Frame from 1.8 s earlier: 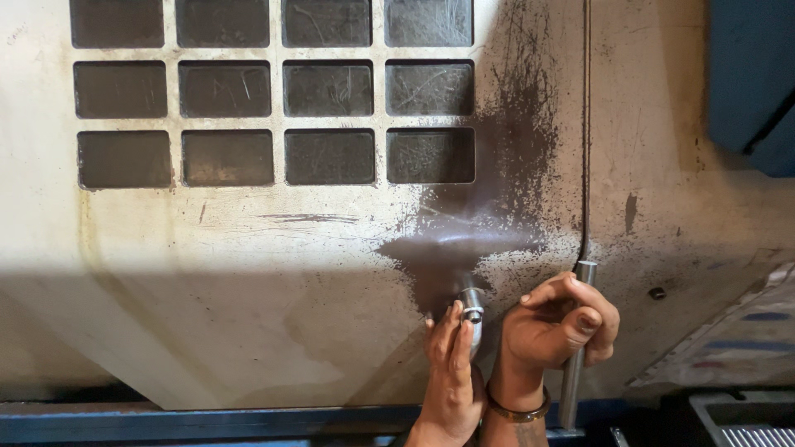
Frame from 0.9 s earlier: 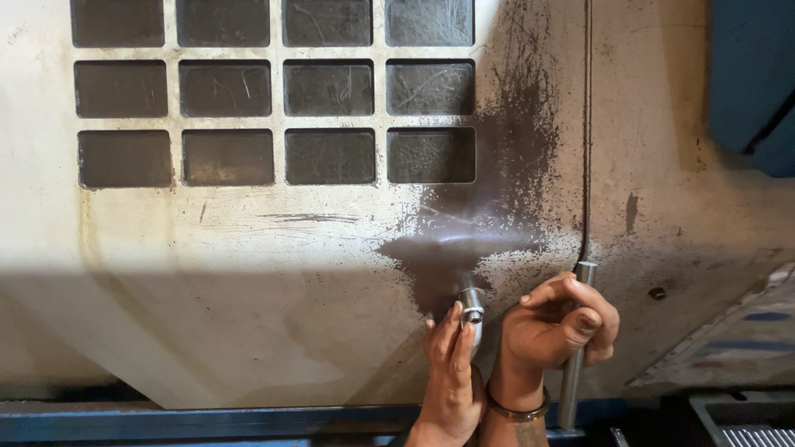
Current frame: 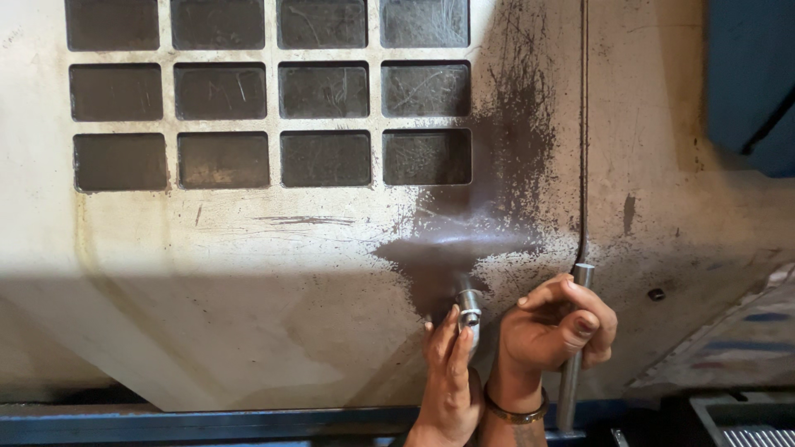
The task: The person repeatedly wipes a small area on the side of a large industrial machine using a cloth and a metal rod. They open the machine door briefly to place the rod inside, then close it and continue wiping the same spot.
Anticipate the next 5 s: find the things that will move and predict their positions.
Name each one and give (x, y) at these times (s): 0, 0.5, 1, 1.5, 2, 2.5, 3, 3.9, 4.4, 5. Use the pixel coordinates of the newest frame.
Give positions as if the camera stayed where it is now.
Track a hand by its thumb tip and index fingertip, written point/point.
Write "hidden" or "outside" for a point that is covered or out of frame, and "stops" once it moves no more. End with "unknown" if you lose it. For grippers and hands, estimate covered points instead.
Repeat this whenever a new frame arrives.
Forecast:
left hand: (478, 365)/(467, 331) (473, 362)/(467, 332) (477, 363)/(466, 332) (479, 362)/(469, 334) (472, 365)/(470, 336) (483, 364)/(482, 338) (485, 364)/(497, 342) stops

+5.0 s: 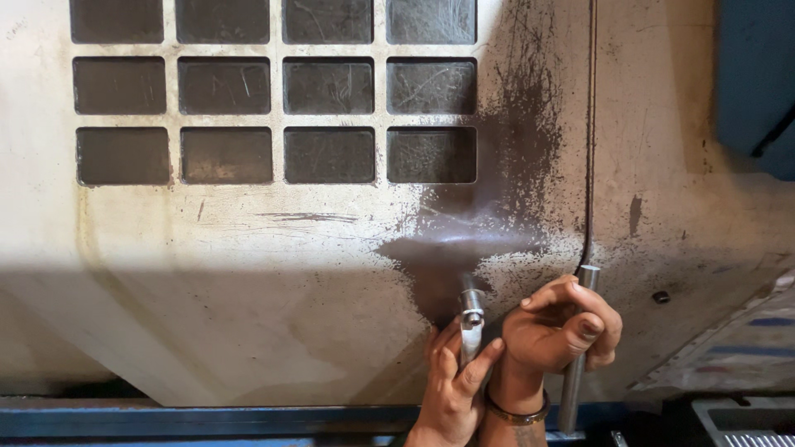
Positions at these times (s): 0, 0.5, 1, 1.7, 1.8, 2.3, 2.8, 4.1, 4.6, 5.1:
steel rod: (578, 349) (579, 351) (578, 351) (600, 357) (615, 367) (608, 377) (591, 348) (570, 345) stops
left hand: (485, 369)/(498, 344) (481, 368)/(498, 345) (483, 368)/(498, 345) (476, 379)/(498, 347) (475, 379)/(500, 347) (478, 374)/(498, 348) (478, 346)/(493, 310) (489, 354)/(506, 311) (488, 352)/(506, 310) (495, 346)/(510, 313)
right hand: (599, 325)/(576, 289) (600, 326)/(576, 290) (598, 327)/(573, 289) (618, 328)/(585, 293) (635, 340)/(603, 306) (638, 346)/(603, 305) (607, 311)/(584, 277) (583, 321)/(563, 283) stops

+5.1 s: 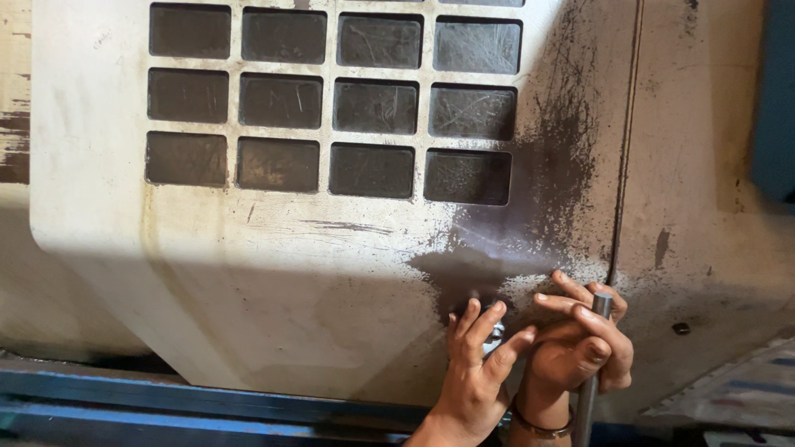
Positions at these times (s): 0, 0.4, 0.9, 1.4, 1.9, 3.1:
left hand: (512, 362)/(530, 332) (514, 362)/(529, 335) (517, 364)/(529, 342) (512, 364)/(527, 341) (510, 361)/(525, 345) (508, 363)/(522, 354)

